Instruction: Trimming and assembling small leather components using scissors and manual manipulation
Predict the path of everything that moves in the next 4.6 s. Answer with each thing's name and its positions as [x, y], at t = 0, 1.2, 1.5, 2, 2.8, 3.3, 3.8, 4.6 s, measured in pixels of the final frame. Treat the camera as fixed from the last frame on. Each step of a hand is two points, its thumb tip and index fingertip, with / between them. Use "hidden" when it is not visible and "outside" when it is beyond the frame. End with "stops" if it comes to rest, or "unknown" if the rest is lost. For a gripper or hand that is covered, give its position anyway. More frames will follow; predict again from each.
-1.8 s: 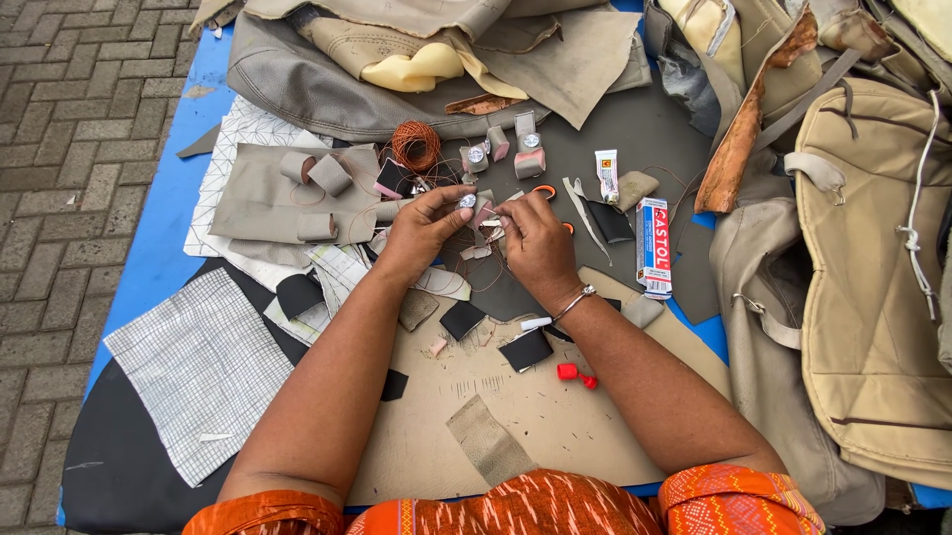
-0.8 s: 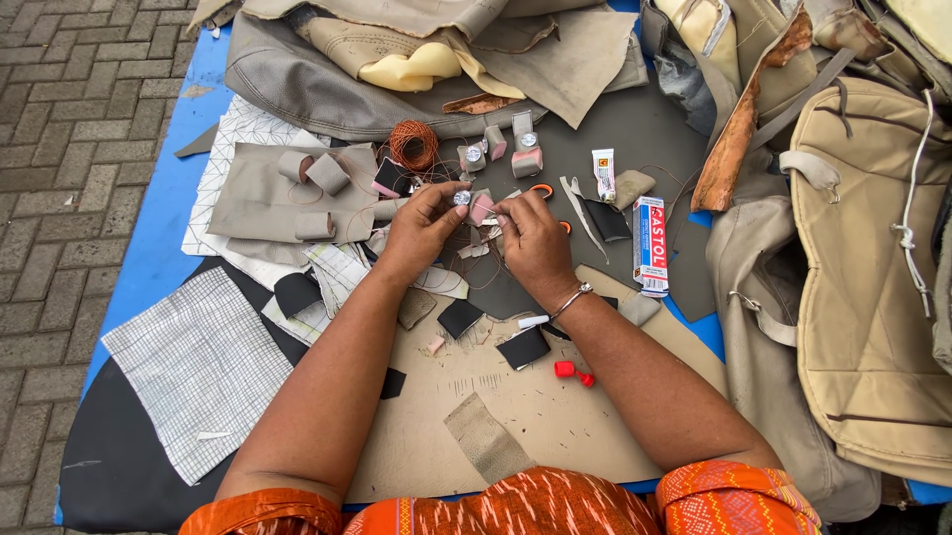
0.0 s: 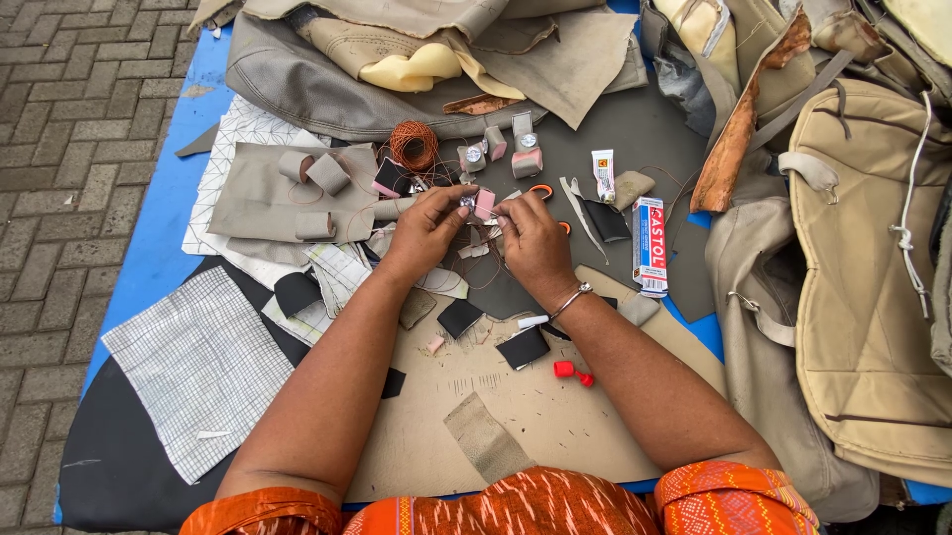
gray leather roll with rhinestone: [482, 204] [481, 204] [481, 203] [484, 194] [487, 193] [483, 191] [472, 203] [451, 194]
left hand: [468, 209]/[475, 191] [469, 210]/[465, 189] [469, 213]/[462, 194] [471, 206]/[464, 193] [476, 211]/[459, 185] [468, 205]/[455, 184] [485, 218]/[473, 173] [443, 182]/[447, 170]
right hand: [504, 217]/[497, 213] [504, 217]/[495, 214] [502, 217]/[493, 216] [499, 219]/[494, 216] [492, 219]/[486, 211] [488, 216]/[483, 208] [495, 219]/[490, 212] [531, 187]/[517, 177]

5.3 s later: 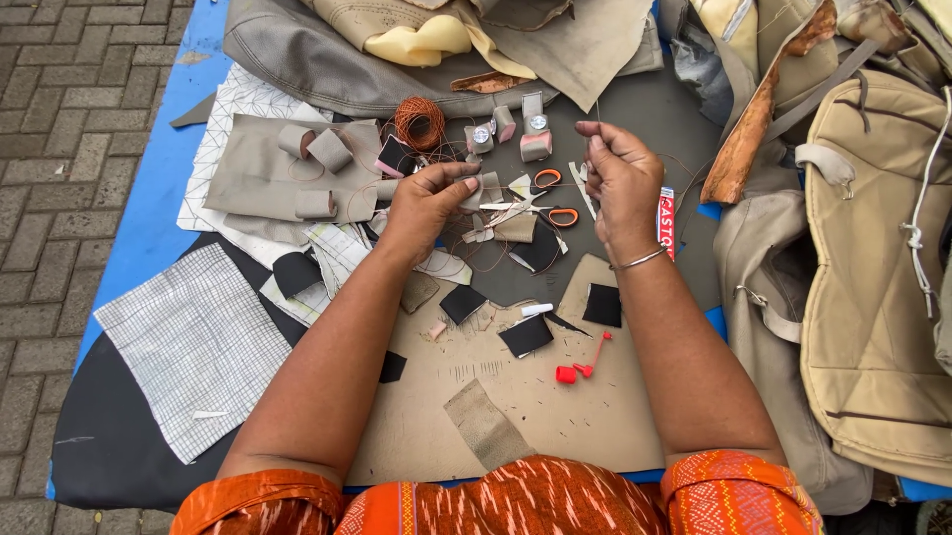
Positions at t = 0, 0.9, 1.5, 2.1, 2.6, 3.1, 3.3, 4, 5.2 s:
orange-handled scissors: [525, 205] [533, 201] [587, 190] [439, 204] [446, 228] [475, 194] [466, 198] [461, 205] [474, 196]
gray leather roll with rhinestone: [470, 190] [456, 172] [450, 162] [442, 153] [439, 149] [437, 144] [438, 144] [442, 145] [452, 156]
left hand: [475, 179]/[474, 163] [455, 166]/[456, 145] [450, 163]/[445, 142] [434, 150]/[431, 141] [428, 150]/[427, 142] [430, 144]/[420, 131] [437, 143]/[420, 127] [448, 151]/[429, 125] [459, 160]/[445, 136]
right hand: [594, 136]/[583, 121] [566, 226]/[552, 189] [592, 191]/[565, 149] [486, 228]/[476, 207] [450, 263]/[453, 234] [460, 236]/[456, 196] [462, 236]/[448, 211] [458, 233]/[445, 219] [470, 220]/[460, 215]

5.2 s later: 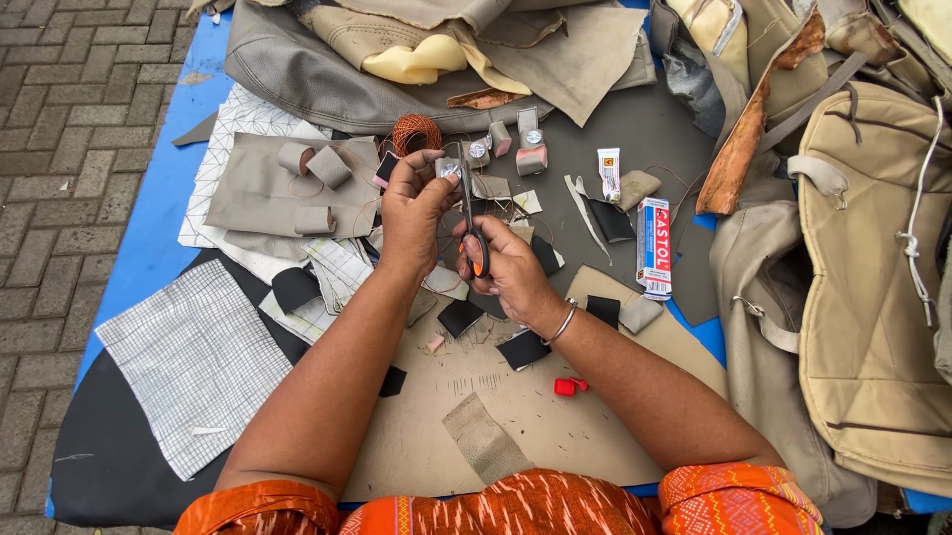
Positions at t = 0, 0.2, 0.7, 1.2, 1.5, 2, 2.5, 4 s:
orange-handled scissors: [469, 213] [474, 213] [473, 213] [502, 203] [501, 203] [486, 213] [490, 225] [496, 249]
gray leather roll with rhinestone: [448, 172] [450, 175] [452, 176] [423, 156] [431, 160] [428, 161] [436, 167] [529, 148]
left hand: [455, 176]/[441, 153] [456, 181]/[444, 159] [460, 181]/[448, 159] [430, 162]/[411, 138] [438, 167]/[419, 142] [438, 166]/[419, 142] [445, 169]/[429, 145] [446, 172]/[452, 164]
right hand: [466, 235]/[457, 230] [473, 227]/[460, 225] [468, 235]/[461, 229] [488, 224]/[495, 193] [497, 233]/[514, 206] [485, 247]/[503, 246] [491, 257]/[508, 257] [551, 155]/[558, 133]

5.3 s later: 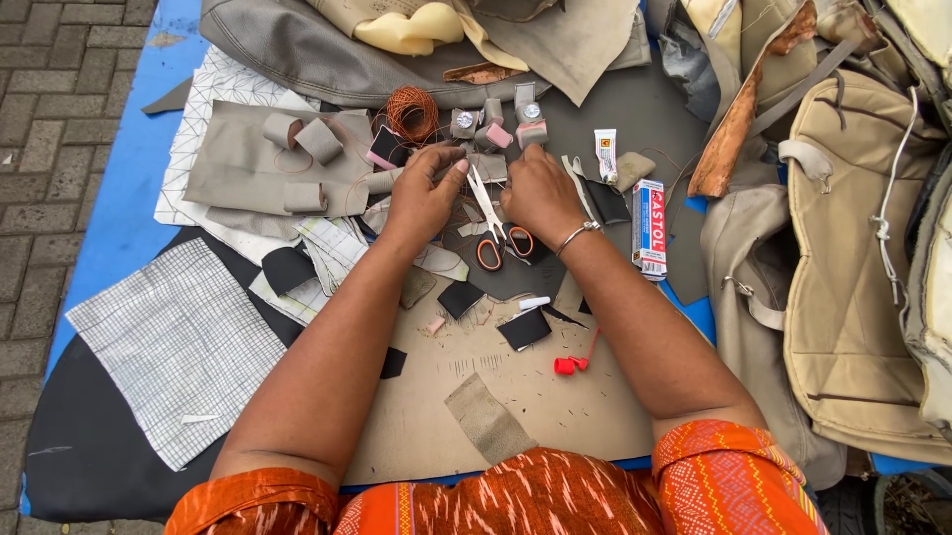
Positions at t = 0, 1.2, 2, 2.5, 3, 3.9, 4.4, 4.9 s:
sewing needle with thread: hidden [587, 92] [522, 87] [552, 82] [555, 91] [544, 96] stops
left hand: [465, 161]/[462, 149] [486, 186]/[482, 188] [515, 167]/[513, 164] [511, 172]/[510, 185] [511, 186]/[512, 196] [515, 172]/[512, 168] [485, 166]/[479, 167] [502, 159]/[486, 160]
right hand: [508, 191]/[513, 188] [583, 107]/[590, 97] [516, 140]/[515, 138] [530, 127]/[526, 123] [546, 113]/[544, 110] [537, 127]/[534, 120] [531, 128]/[524, 121] [539, 124]/[532, 118]

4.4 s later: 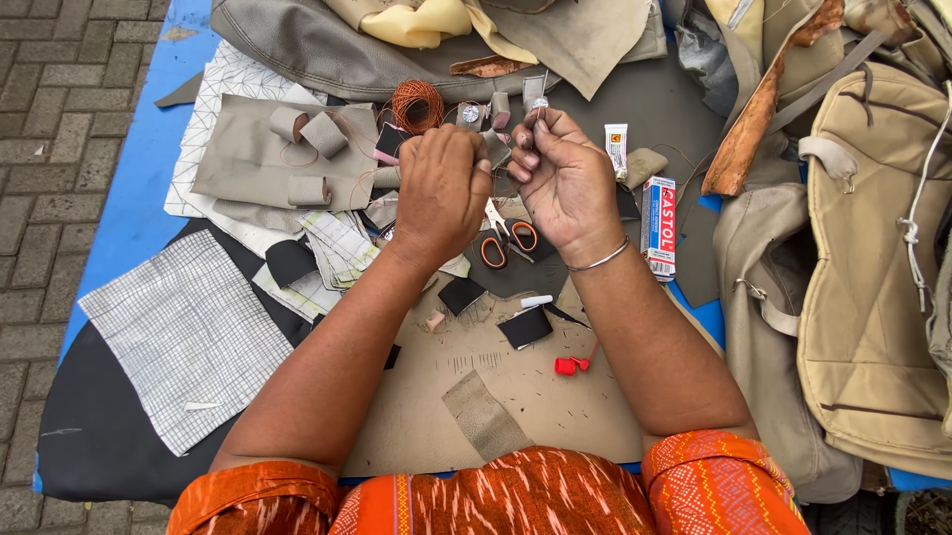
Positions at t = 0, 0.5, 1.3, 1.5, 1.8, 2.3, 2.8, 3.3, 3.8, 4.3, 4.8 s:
plain gray leather roll: [308, 190] [308, 190] [308, 190] [308, 190] [308, 190] [308, 190] [308, 190] [353, 185] [402, 179] [455, 172] [482, 151]
sewing needle with thread: [543, 92] [550, 90] [528, 112] hidden hidden hidden hidden hidden hidden hidden hidden
left hand: [487, 161]/[481, 162] [503, 154]/[488, 156] [475, 138]/[461, 154] [503, 153]/[501, 125] [498, 152]/[493, 150] [467, 136]/[464, 155] [485, 158]/[490, 147] [358, 145]/[323, 124] [421, 156]/[415, 117] [429, 119]/[465, 113] [428, 155]/[437, 150]
right hand: [537, 123]/[530, 115] [545, 119]/[538, 112] [525, 131]/[518, 123] [525, 132]/[517, 128] [518, 135]/[512, 132] [529, 129]/[523, 125] [521, 132]/[514, 127] [528, 138]/[521, 126] [477, 166]/[470, 145] [467, 168]/[468, 157] [468, 165]/[482, 170]

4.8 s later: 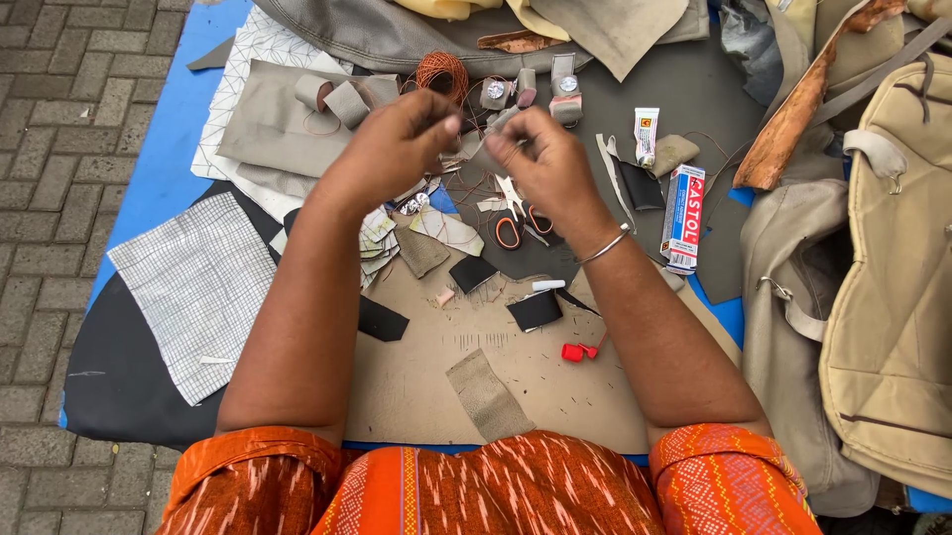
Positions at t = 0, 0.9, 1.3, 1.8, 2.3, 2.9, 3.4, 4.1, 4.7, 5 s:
plain gray leather roll: [503, 123] [508, 127] [507, 124] [508, 122] [507, 118] [515, 116] [509, 128] [513, 143] [508, 171] [494, 180]
silver rhinestone button: [418, 201] hidden hidden hidden [495, 130] [506, 139] [484, 121] [505, 124] [507, 121] [512, 115]
left hand: [449, 127]/[459, 123] [403, 158]/[433, 147] [401, 224]/[415, 197] [418, 184]/[421, 179] [488, 130]/[493, 120] [504, 137]/[508, 128] [477, 123]/[485, 116] [500, 128]/[501, 122] [497, 124]/[507, 125] [508, 121]/[511, 108]
right hand: [490, 139]/[503, 146] [527, 109]/[537, 116] [526, 110]/[534, 117] [526, 108]/[529, 118] [521, 116]/[521, 117] [528, 123]/[528, 104] [510, 150]/[511, 137] [513, 133]/[519, 119] [514, 127]/[514, 116] [516, 126]/[517, 120]

